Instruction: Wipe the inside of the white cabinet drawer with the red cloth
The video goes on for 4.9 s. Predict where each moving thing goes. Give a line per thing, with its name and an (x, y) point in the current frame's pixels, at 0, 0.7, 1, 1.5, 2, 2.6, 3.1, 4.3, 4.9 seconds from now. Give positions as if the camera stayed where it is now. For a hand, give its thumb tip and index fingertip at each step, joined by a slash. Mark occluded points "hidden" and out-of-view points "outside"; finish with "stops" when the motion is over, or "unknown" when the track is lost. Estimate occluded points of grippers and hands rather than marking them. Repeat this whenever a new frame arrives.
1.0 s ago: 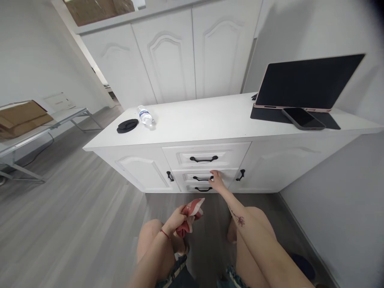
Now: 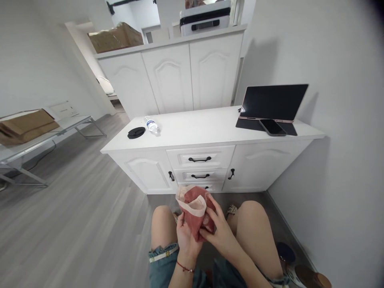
red patterned cloth: (194, 210) (209, 199) (206, 200) (193, 200) (202, 203) (204, 187) (206, 195) (216, 213) (237, 206)
left hand: (185, 211)/(194, 204) (192, 217)/(188, 211) (185, 209)/(185, 205) (166, 181)/(170, 183) (175, 211)/(187, 196) (170, 190)/(178, 177) (164, 188)/(171, 187) (205, 197)/(202, 192) (194, 158)/(193, 159)
right hand: (204, 227)/(201, 205) (231, 189)/(222, 183) (233, 185)/(227, 182) (224, 190)/(222, 186) (232, 181)/(230, 187) (235, 187)/(231, 175) (248, 171)/(243, 172) (224, 204)/(214, 208) (242, 201)/(236, 203)

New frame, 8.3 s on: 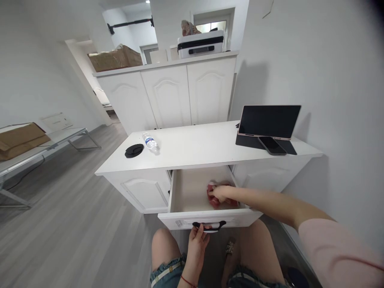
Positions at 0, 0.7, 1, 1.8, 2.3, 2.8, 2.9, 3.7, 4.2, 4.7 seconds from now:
red patterned cloth: (218, 196) (195, 202) (196, 183) (231, 198) (186, 197) (178, 198) (186, 197) (232, 202) (223, 211) (184, 209)
white drawer with black handle: (209, 220) (209, 220) (209, 218) (205, 199) stops
left hand: (202, 224)/(202, 227) (201, 223)/(202, 227) (202, 222)/(202, 226) (200, 202)/(199, 205) (198, 202)/(195, 195) (194, 205)/(194, 200) (199, 208)/(196, 201) (198, 207)/(197, 209) (194, 221)/(195, 216) (185, 249)/(184, 246)
right hand: (222, 203)/(211, 199) (197, 211)/(191, 209) (198, 188)/(191, 184) (231, 206)/(223, 199) (186, 207)/(180, 203) (180, 208)/(172, 206) (189, 208)/(179, 205) (233, 210)/(225, 203) (227, 218)/(216, 215) (179, 221)/(175, 218)

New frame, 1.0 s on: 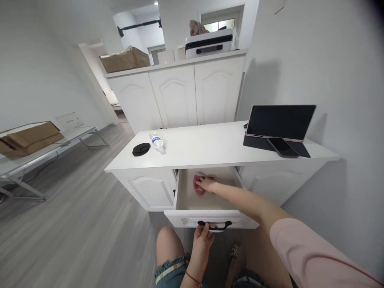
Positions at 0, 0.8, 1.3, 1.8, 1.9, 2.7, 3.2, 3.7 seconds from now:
red patterned cloth: (202, 183) (237, 200) (192, 196) (184, 197) (192, 197) (238, 203) (229, 213) (189, 209)
white drawer with black handle: (214, 219) (210, 199) stops
left hand: (207, 222)/(208, 227) (206, 203)/(205, 205) (203, 202)/(201, 195) (200, 205)/(199, 200) (204, 208)/(201, 201) (204, 207)/(202, 209) (200, 220)/(200, 216) (190, 248)/(189, 245)
right hand: (203, 188)/(196, 184) (238, 208)/(229, 200) (191, 207)/(186, 202) (186, 208)/(177, 204) (195, 208)/(185, 204) (240, 212)/(231, 204) (233, 220)/(222, 216) (184, 220)/(180, 217)

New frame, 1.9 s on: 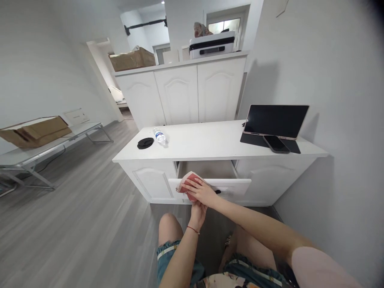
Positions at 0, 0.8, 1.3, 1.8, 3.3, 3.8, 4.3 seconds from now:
red patterned cloth: (190, 185) (232, 193) (223, 201) (187, 197) (245, 198) (237, 211) (228, 228)
white drawer with black handle: (210, 189) (208, 189) (208, 189) (208, 189) (208, 184) (205, 171) (205, 168)
left hand: (201, 196)/(198, 190) (200, 194)/(199, 197) (196, 204)/(197, 201) (187, 227)/(186, 225) (205, 188)/(200, 191) (204, 174)/(200, 177) (204, 169)/(200, 173)
right hand: (192, 195)/(184, 191) (233, 200)/(226, 194) (227, 207)/(217, 204) (183, 206)/(179, 204) (247, 205)/(243, 197) unknown

